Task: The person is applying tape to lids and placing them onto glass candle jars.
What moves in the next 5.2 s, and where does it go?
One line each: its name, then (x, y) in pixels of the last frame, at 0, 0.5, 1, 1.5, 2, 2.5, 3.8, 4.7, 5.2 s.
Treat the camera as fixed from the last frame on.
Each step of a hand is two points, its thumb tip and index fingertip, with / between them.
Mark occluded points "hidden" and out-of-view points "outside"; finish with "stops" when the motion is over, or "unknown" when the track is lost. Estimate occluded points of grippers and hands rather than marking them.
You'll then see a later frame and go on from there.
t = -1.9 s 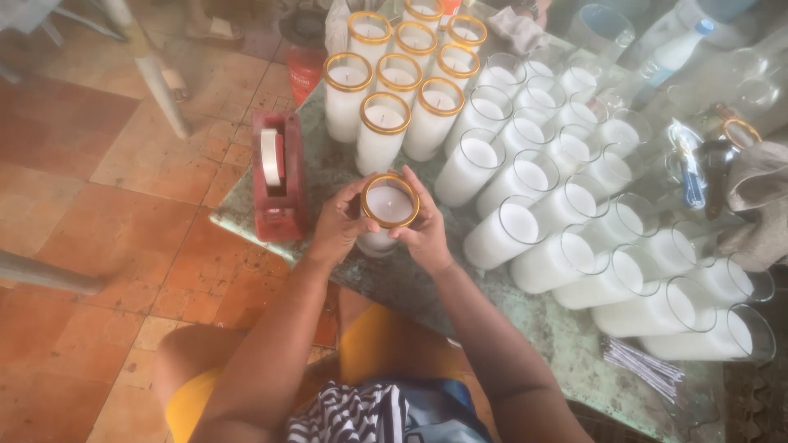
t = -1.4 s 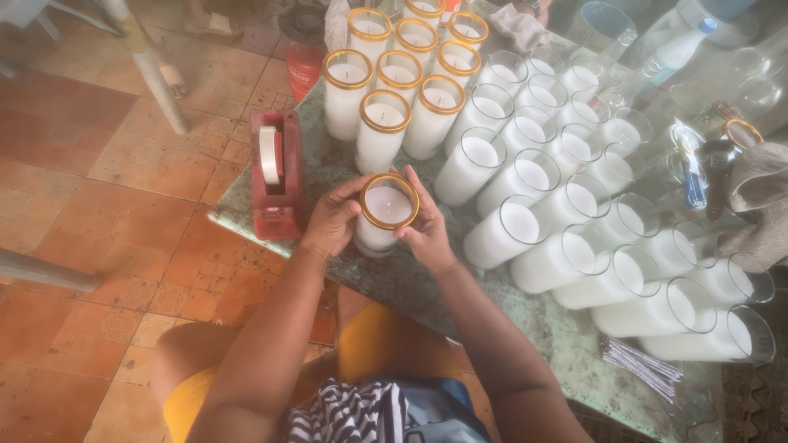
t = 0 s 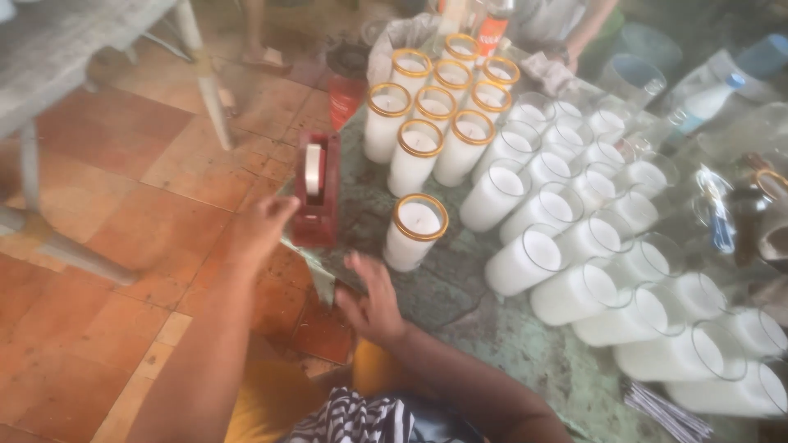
left hand: (297, 192)/(288, 194) (312, 190)/(304, 195) (308, 236)/(307, 244) (332, 241)/(334, 246) (388, 265)/(377, 269) (406, 243)/(395, 247) (413, 243)/(407, 197) (416, 238)/(414, 197) (419, 254)/(395, 183)
right hand: (336, 296)/(355, 258) (322, 230)/(331, 216) (322, 231)/(331, 218) (356, 293)/(361, 269) (409, 269)/(399, 215) (406, 276)/(400, 219) (419, 248)/(400, 224) (405, 250)/(463, 188) (400, 251)/(436, 205)

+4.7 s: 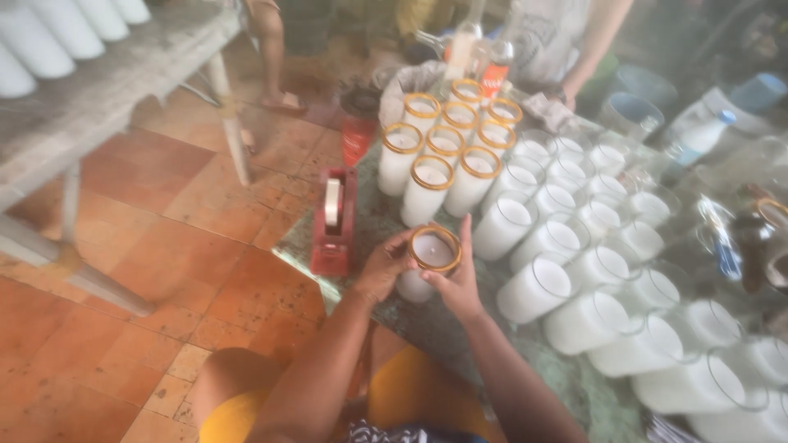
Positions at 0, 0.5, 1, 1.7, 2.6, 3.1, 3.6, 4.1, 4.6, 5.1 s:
white candle jar with gold-rimmed lid: (428, 261) (421, 262) (429, 261) (433, 258) (436, 265) (439, 267) (443, 269) (471, 210) (480, 189) (474, 176)
left hand: (429, 262)/(426, 225) (433, 276)/(409, 211) (428, 275)/(401, 203) (425, 266)/(424, 232) (437, 283)/(399, 209) (417, 282)/(412, 216) (438, 295)/(423, 237) (470, 246)/(436, 204) (447, 237)/(430, 214) (426, 280)/(423, 256)
right hand: (419, 274)/(471, 216) (414, 276)/(447, 232) (419, 281)/(455, 222) (438, 272)/(445, 223) (420, 285)/(445, 229) (424, 289)/(452, 229) (425, 283)/(463, 233) (520, 240)/(577, 189) (512, 151)/(503, 112) (494, 162)/(484, 115)

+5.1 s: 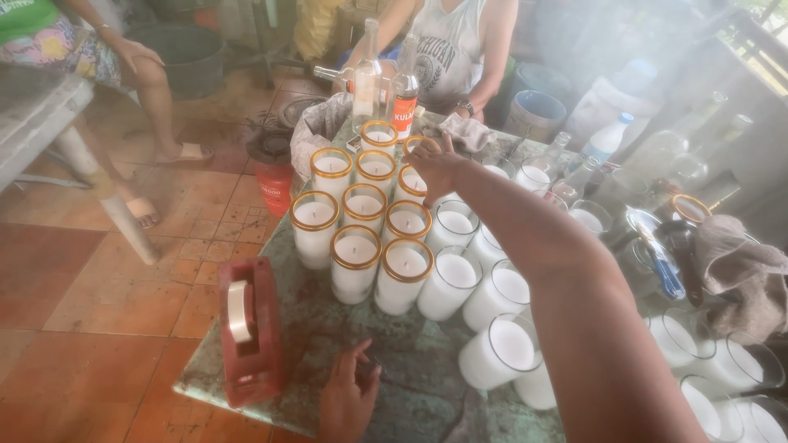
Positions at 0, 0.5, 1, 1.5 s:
white candle jar with gold-rimmed lid: (417, 153) (421, 156) (465, 154) (375, 363)
left hand: (378, 370)/(369, 341) (378, 369)/(367, 341) (367, 370)/(367, 344) (369, 416)/(337, 342)
right hand: (424, 211)/(402, 160) (423, 208)/(405, 164) (490, 182)/(471, 116) (411, 409)/(354, 339)

